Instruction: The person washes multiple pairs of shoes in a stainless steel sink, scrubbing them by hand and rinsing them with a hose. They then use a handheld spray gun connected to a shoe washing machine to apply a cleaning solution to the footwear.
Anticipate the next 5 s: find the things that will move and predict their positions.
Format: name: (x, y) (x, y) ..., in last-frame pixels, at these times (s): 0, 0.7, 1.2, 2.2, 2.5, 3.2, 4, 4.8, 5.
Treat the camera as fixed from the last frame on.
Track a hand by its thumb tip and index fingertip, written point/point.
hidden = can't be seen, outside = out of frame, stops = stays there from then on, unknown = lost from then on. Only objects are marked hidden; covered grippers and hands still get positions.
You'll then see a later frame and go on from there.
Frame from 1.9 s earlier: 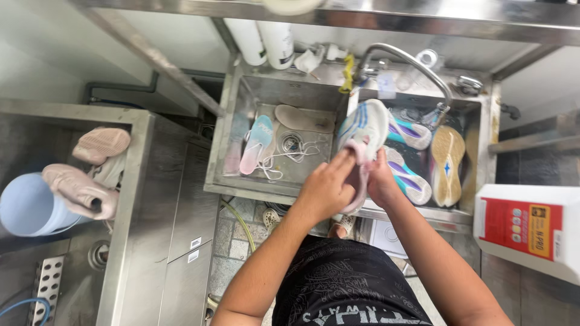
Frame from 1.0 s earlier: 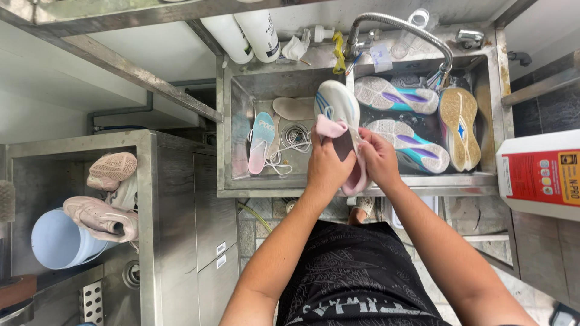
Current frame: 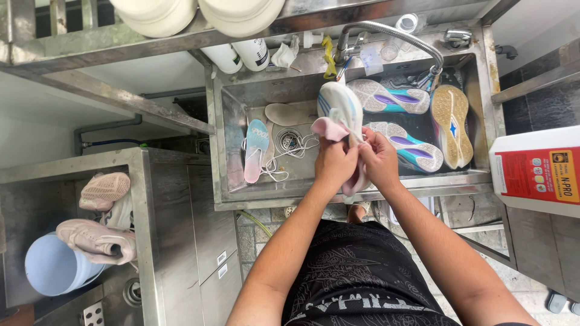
white, blue and pink sneaker with gum sole: (343, 129) (355, 143) (341, 130) (372, 127) (365, 134) (372, 132) (345, 148) (347, 139) (352, 137)
blue and pink insole: hidden (334, 174) (332, 167) (257, 145) stops
pale pink sneaker: (96, 241) (96, 241) (96, 241) (96, 241) (96, 241) (96, 241) (49, 282) (11, 230) (85, 221)
left hand: (358, 146)/(349, 145) (335, 155)/(338, 162) (334, 160)/(331, 164) (270, 177)/(267, 178) (272, 183)/(269, 185) (275, 202)/(272, 202) (129, 274)/(110, 283) (61, 273)/(48, 275) (103, 262)/(84, 257)
right hand: (362, 144)/(364, 147) (360, 154)/(366, 135) (352, 145)/(364, 128) (375, 159)/(384, 141) (369, 156)/(375, 147) (375, 158)/(378, 140) (341, 162)/(347, 143) (351, 160)/(357, 146) (349, 154)/(358, 151)

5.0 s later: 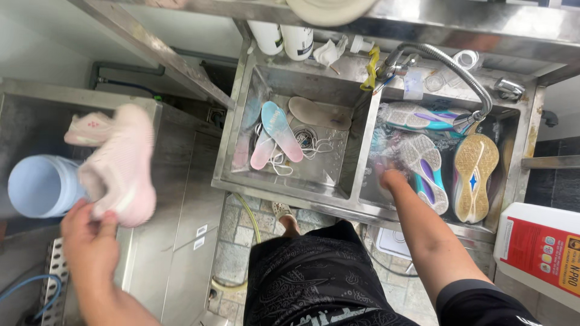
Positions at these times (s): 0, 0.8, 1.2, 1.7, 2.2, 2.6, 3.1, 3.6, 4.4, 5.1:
white, blue and pink sneaker with gum sole: (385, 149) (406, 155) stops
white, blue and pink sneaker with gum sole: (474, 177) (476, 154) (473, 160) (473, 156) (471, 169) stops
pale pink sneaker: (121, 168) (420, 160) (448, 174) (432, 178) (398, 163) (379, 167) (377, 163) (372, 163) (375, 164) (374, 159)
left hand: (112, 212)/(94, 203) (366, 194)/(357, 182) (385, 208)/(378, 195) (377, 210)/(371, 198) (387, 206)/(388, 200) (370, 169)/(367, 158) (369, 171)/(372, 170) (364, 165)/(369, 160) (364, 162)/(372, 162) (391, 157)/(391, 156)
right hand: (376, 165)/(385, 165) (454, 175)/(479, 156) (462, 185)/(460, 184) (443, 173)/(467, 172) (378, 183)/(387, 157) (378, 181)/(375, 170) (386, 169)/(382, 169) (385, 169)/(382, 168) (387, 169)/(383, 166) (386, 172)/(380, 172)

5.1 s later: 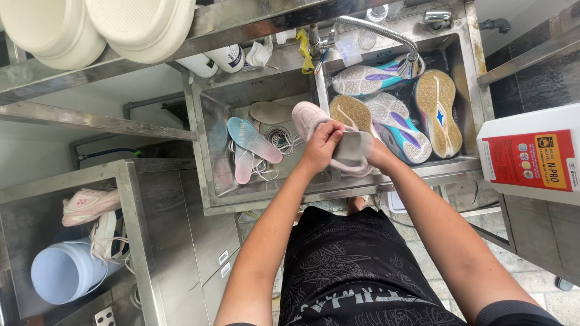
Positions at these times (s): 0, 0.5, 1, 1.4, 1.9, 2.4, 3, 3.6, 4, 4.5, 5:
pale pink sneaker: (332, 138) (390, 120) (395, 118) (401, 111) (392, 109) (380, 115) (366, 118) (344, 131) stops
grey insole: (352, 147) (256, 117) (251, 130) stops
pale pink sneaker: (90, 205) (90, 205) (90, 205) (90, 205) (90, 205) (90, 205) (90, 205) (90, 205) (75, 207) (99, 197) (224, 194)
left hand: (341, 131)/(342, 130) (241, 116)/(242, 115) (263, 160)/(260, 155) (269, 174)/(266, 171) (278, 177)/(275, 175) (282, 179)/(280, 177) (216, 185)/(213, 182) (113, 208)/(111, 210) (87, 201)/(107, 194) (89, 223)/(120, 202) (209, 168)/(232, 174)
right hand: (352, 145)/(348, 147) (410, 139)/(407, 126) (398, 157)/(403, 122) (398, 148)/(412, 112) (374, 149)/(388, 112) (373, 152)/(379, 121) (369, 155)/(370, 144) (337, 156)/(349, 129) (340, 140)/(346, 153) (318, 139)/(322, 141) (256, 209)/(244, 168)

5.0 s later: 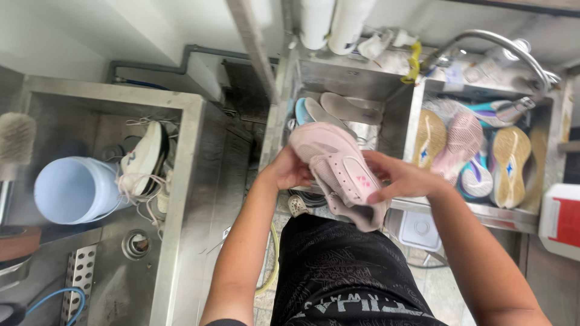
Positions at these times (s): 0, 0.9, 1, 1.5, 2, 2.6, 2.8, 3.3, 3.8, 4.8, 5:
pale pink sneaker: (340, 174) (399, 156) (398, 154) (397, 158) (394, 155) (390, 136) (406, 133) (403, 141) (395, 143) (426, 153) (456, 153)
grey insole: hidden hidden hidden hidden hidden hidden hidden hidden hidden (379, 185) (392, 180)
left hand: (309, 143)/(332, 156) (381, 152)/(384, 143) (377, 147)/(378, 142) (383, 132)/(378, 125) (393, 178)/(408, 158) (383, 153)/(377, 152) (391, 145)/(389, 136) (384, 152)/(379, 150) (380, 153)/(373, 153) (406, 158)/(397, 148) (425, 180)/(421, 167)
right hand: (371, 201)/(357, 154) (402, 179)/(411, 140) (407, 177)/(410, 141) (404, 165)/(405, 162) (413, 162)/(413, 162) (412, 158)/(420, 145) (407, 162)/(431, 141) (403, 173)/(422, 155) (397, 172)/(419, 152) (427, 178)/(401, 166) (456, 175)/(428, 160)

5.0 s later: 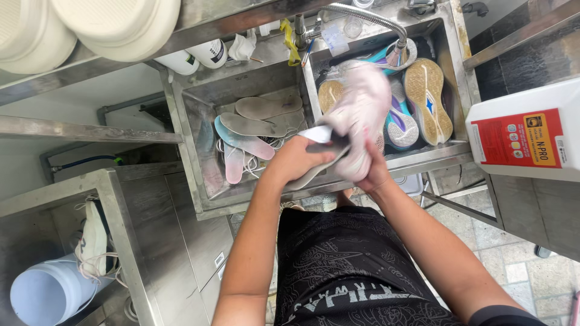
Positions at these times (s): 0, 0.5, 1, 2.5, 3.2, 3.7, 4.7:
white, blue and pink sneaker with gum sole: (332, 95) (332, 95) (332, 95) (347, 100) (357, 117) stops
pale pink sneaker: (359, 120) (457, 65) (445, 58) (489, 34) (426, 78) stops
grey insole: (317, 166) (249, 137) (262, 144) stops
pale pink shoelaces: hidden hidden hidden hidden hidden (92, 296) (58, 291)
left hand: (331, 160)/(329, 147) (269, 159)/(254, 143) (317, 149)/(306, 131) (370, 136)/(380, 111) (357, 138)/(357, 127) (122, 257)/(112, 258) (86, 280)/(33, 282)
right hand: (369, 138)/(347, 131) (422, 105)/(455, 71) (399, 101)/(418, 73) (419, 102)/(433, 67) (398, 106)/(414, 82) (349, 119)/(374, 102) (89, 245)/(107, 219)

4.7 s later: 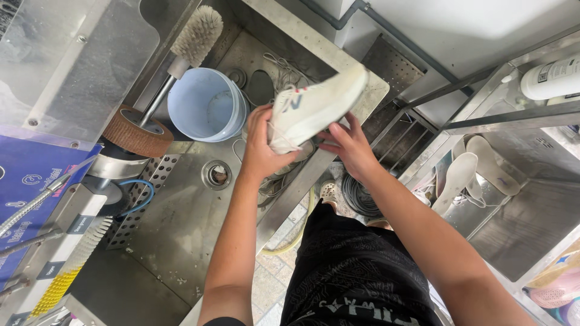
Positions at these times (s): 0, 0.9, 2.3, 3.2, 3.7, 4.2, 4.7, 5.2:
white New Balance sneaker: (315, 107) (461, 147) outside outside outside outside outside outside
white insole with blue underside: hidden hidden hidden hidden hidden (559, 236) (501, 181) (505, 184)
pale pink shoelaces: (279, 136) (272, 68) (371, 99) stops
left hand: (298, 149)/(275, 108) (276, 85)/(260, 59) outside outside outside (550, 242)/(558, 230) (508, 221)/(512, 201) (481, 232)/(482, 212)
right hand: (334, 125)/(344, 110) (481, 169)/(465, 120) outside outside outside outside outside (573, 252)/outside

